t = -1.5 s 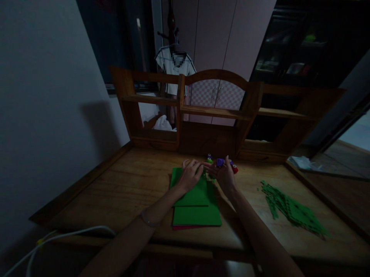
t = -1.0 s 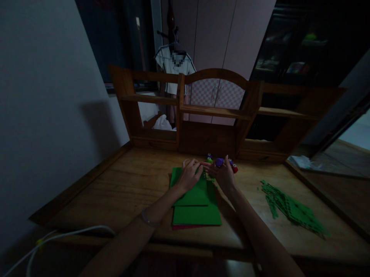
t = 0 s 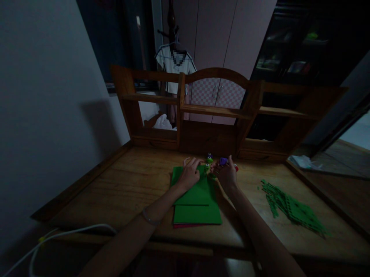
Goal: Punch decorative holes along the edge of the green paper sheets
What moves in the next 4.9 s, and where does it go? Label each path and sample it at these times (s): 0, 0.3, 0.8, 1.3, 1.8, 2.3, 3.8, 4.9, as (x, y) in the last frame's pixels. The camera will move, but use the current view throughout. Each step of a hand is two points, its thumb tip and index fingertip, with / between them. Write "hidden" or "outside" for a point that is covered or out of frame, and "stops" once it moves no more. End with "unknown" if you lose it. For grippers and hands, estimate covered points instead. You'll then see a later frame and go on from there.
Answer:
purple craft hole punch: (223, 162) (223, 162) (223, 162) (223, 162) (223, 162) (223, 162) (223, 162) (209, 169)
left hand: (195, 171)/(204, 163) (196, 171)/(204, 163) (196, 170)/(204, 163) (195, 170)/(203, 163) (195, 170)/(203, 162) (196, 170)/(203, 162) (195, 170)/(203, 162) (194, 170)/(197, 166)
right hand: (231, 157)/(221, 164) (231, 157)/(221, 164) (231, 156)/(221, 164) (231, 156)/(221, 163) (231, 156)/(222, 163) (231, 156)/(222, 163) (229, 156)/(220, 163) (209, 164)/(204, 166)

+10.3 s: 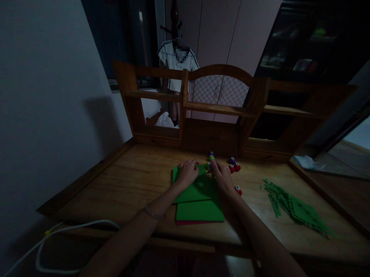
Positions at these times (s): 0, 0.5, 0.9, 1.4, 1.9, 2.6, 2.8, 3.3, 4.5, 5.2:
right hand: (213, 163)/(210, 169) (213, 163)/(210, 169) (213, 163)/(210, 169) (213, 163)/(210, 169) (218, 161)/(212, 166) (216, 159)/(210, 165) (216, 159)/(210, 165) (216, 160)/(210, 166) (219, 158)/(211, 165) (207, 165)/(202, 172)

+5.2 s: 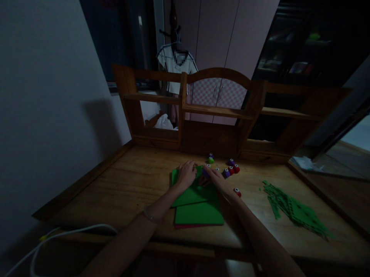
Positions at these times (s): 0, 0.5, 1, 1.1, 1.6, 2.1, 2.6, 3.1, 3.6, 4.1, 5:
purple craft hole punch: (205, 173) (204, 174) (204, 173) (205, 173) (206, 171) (205, 170) (204, 173) (214, 166) (216, 165) (219, 164) (221, 165)
right hand: (206, 167)/(201, 174) (204, 170)/(199, 173) (205, 169)/(201, 175) (206, 168)/(203, 173) (208, 167)/(204, 171) (207, 168)/(202, 168) (206, 168)/(199, 169) (218, 160)/(209, 163) unknown

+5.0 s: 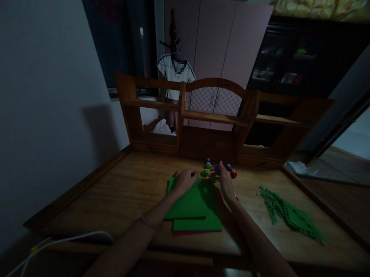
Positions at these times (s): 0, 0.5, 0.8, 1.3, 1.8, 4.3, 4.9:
green paper sheet: (187, 199) (186, 199) (185, 199) (185, 190) (184, 183) hidden (187, 194)
purple craft hole punch: (218, 170) (220, 170) (220, 169) (218, 169) (222, 169) (228, 166) (229, 167)
left hand: (197, 172)/(197, 177) (197, 173)/(200, 175) (198, 174)/(195, 175) (196, 172)/(193, 171) (193, 168)/(191, 166) unknown
right hand: (223, 164)/(214, 167) (225, 165)/(216, 169) (225, 165)/(217, 170) (222, 166)/(215, 171) (226, 165)/(219, 170) (234, 160)/(226, 169) (234, 162)/(227, 170)

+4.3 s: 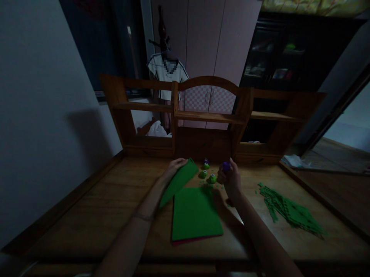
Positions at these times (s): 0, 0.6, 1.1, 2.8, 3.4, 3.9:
purple craft hole punch: (226, 166) (227, 168) (227, 167) (221, 179) (220, 178) (219, 181)
right hand: (231, 160)/(224, 169) (232, 161)/(225, 171) (231, 162)/(224, 170) (220, 184)/(223, 177) (223, 183)/(224, 177) (224, 185)/(225, 186)

